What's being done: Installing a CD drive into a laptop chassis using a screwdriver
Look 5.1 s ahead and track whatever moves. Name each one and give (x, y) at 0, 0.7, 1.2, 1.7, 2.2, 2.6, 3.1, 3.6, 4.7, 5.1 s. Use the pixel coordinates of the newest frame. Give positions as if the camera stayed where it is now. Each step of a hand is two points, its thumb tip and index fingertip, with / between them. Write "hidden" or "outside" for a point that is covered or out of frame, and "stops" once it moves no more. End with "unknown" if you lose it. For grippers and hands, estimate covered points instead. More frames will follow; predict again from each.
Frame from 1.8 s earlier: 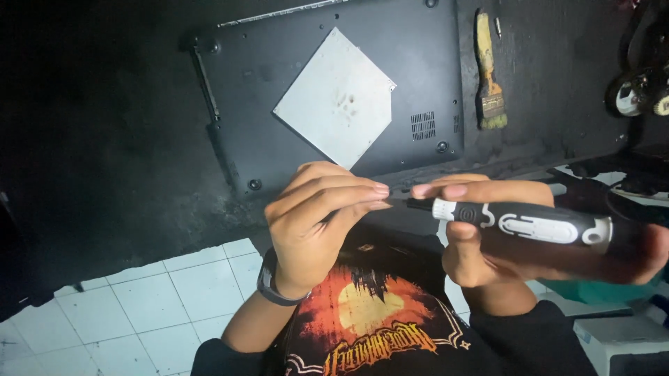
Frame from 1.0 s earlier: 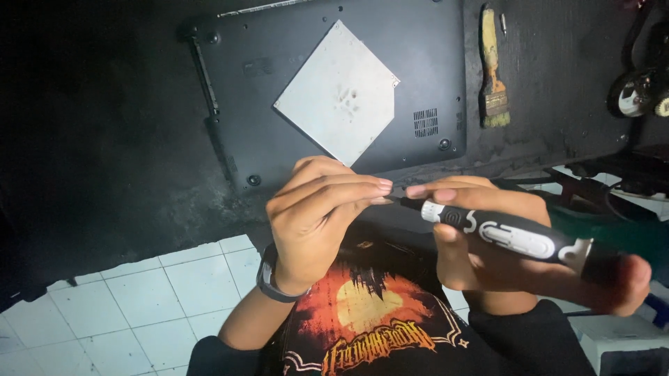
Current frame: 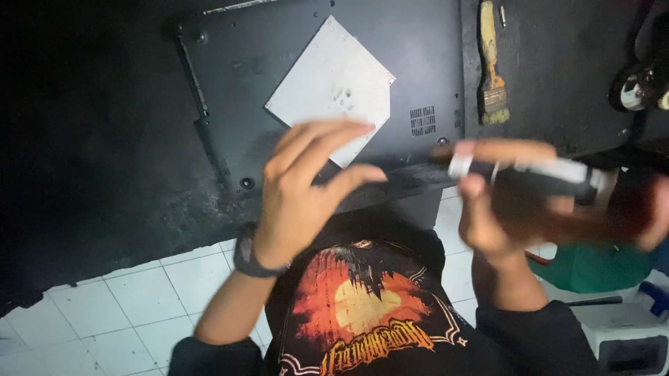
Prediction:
black and white screwdriver: (528, 174) (456, 68) (426, 60) (427, 71) (436, 69) (421, 71) (432, 70) (422, 71) (418, 70) (460, 74)
left hand: (384, 177)/(367, 132) (380, 128)/(376, 68) (379, 128)/(372, 71) (380, 129)/(370, 72) (381, 130)/(374, 69) stops
right hand: (465, 177)/(476, 153) (425, 72)/(508, 57) (393, 90)/(457, 37) (397, 84)/(461, 60) (398, 76)/(473, 57) (407, 80)/(441, 58) (396, 79)/(468, 56) (399, 79)/(444, 56) (404, 84)/(437, 42) (421, 82)/(501, 63)

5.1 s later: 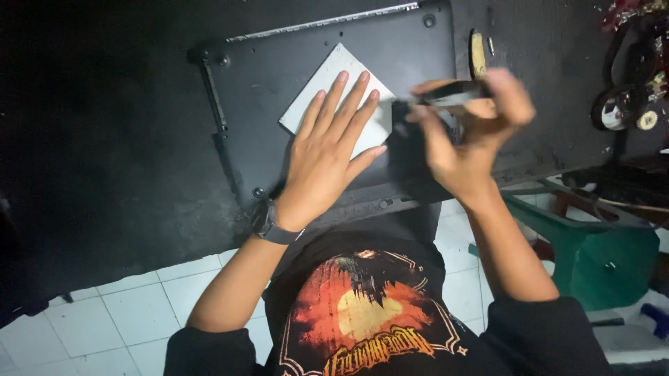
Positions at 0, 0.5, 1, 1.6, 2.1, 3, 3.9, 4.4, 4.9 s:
silver CD drive: (339, 106) (342, 110) (339, 109) (334, 116) (400, 176) (327, 164) (325, 148) (343, 143) (337, 102)
black and white screwdriver: (452, 95) (550, 81) (499, 80) stops
left hand: (384, 146)/(380, 93) (347, 147)/(350, 114) (343, 145)/(291, 96) (319, 152)/(276, 109) (350, 176)/(362, 174) (324, 186)/(288, 184) (307, 155)/(283, 108) (343, 163)/(344, 144) (326, 149)/(301, 127)
right hand: (419, 102)/(485, 87) (549, 103)/(619, 59) (515, 94)/(556, 56) (361, 110)/(378, 83) (403, 184)/(401, 178) outside outside outside outside

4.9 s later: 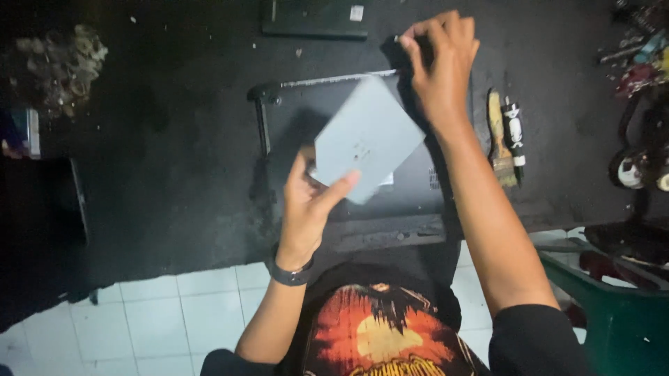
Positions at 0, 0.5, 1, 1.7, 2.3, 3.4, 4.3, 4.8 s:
silver CD drive: (367, 139) (375, 157) (392, 179) (386, 185) (387, 186) (388, 184) (385, 178) (388, 177)
small metal bracket: (397, 39) (407, 30) (429, 25) (388, 192) (389, 193) (388, 195) (385, 183) (390, 181)
left hand: (354, 176)/(335, 156) (360, 175)/(356, 165) (383, 190)/(378, 181) (384, 197)/(380, 186) (387, 198)/(387, 189) (389, 200)/(387, 191) (383, 186)/(379, 177) (387, 184)/(383, 175)
right hand: (402, 37)/(409, 38) (416, 31)/(417, 35) (445, 24)/(440, 34) (393, 194)/(398, 189) (396, 190)/(392, 191) (411, 191)/(391, 193) (432, 98)/(427, 111) (531, 76)/(529, 76)

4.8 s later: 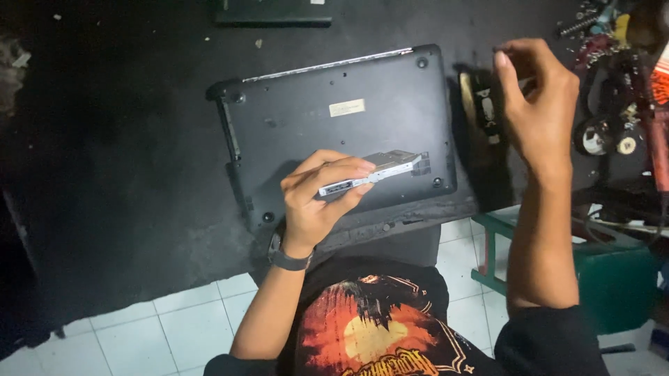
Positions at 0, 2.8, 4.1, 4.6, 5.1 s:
black and white screwdriver: (488, 108) hidden (457, 109) (456, 118) (469, 132)

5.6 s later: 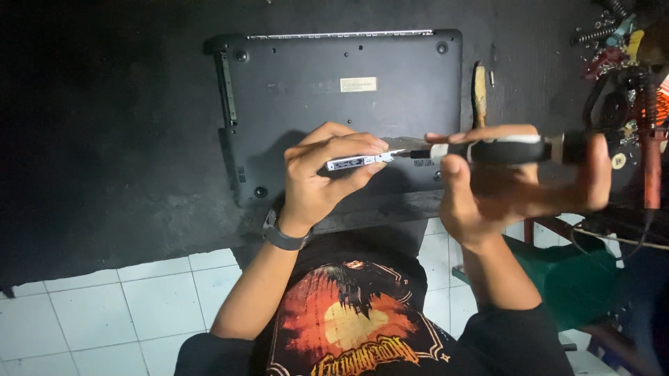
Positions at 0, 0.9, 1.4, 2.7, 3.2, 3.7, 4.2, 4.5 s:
silver CD drive: (376, 154) (376, 152) (377, 154) (375, 155) (380, 153) (379, 150) (362, 112) (352, 107)
black and white screwdriver: (502, 150) (459, 171) (463, 160) (452, 162) hidden hidden hidden outside
small metal bracket: (386, 157) (383, 153) (386, 155) (384, 156) (386, 154) (383, 153) (343, 69) (324, 58)
left hand: (383, 162)/(379, 151) (381, 159)/(377, 145) (383, 161)/(380, 147) (383, 164)/(379, 148) (382, 160)/(380, 150) (379, 159)/(377, 146) (344, 97)/(335, 85) (331, 85)/(305, 76)
right hand: (464, 137)/(581, 140) (418, 191)/(459, 159) (413, 166)/(490, 131) (401, 144)/(505, 175) unknown

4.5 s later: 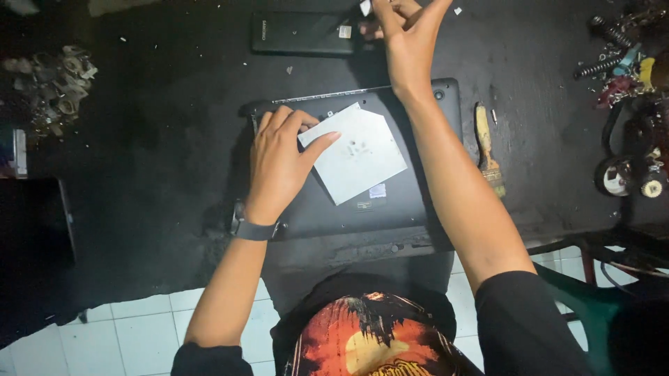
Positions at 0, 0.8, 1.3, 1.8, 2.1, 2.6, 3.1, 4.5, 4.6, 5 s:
black and white screwdriver: (383, 2) outside outside outside outside outside outside (359, 20) (359, 19) (352, 21)
left hand: (335, 136)/(315, 130) (337, 44)/(337, 40) (326, 40)/(323, 35) (327, 44)/(325, 36) (328, 43)/(325, 35) (328, 42)/(325, 34) (327, 42)/(325, 34) (336, 153)/(304, 99) (335, 152)/(304, 99) (326, 165)/(295, 119)
right hand: outside (371, 0)/outside outside outside outside outside outside (367, 7)/outside stops

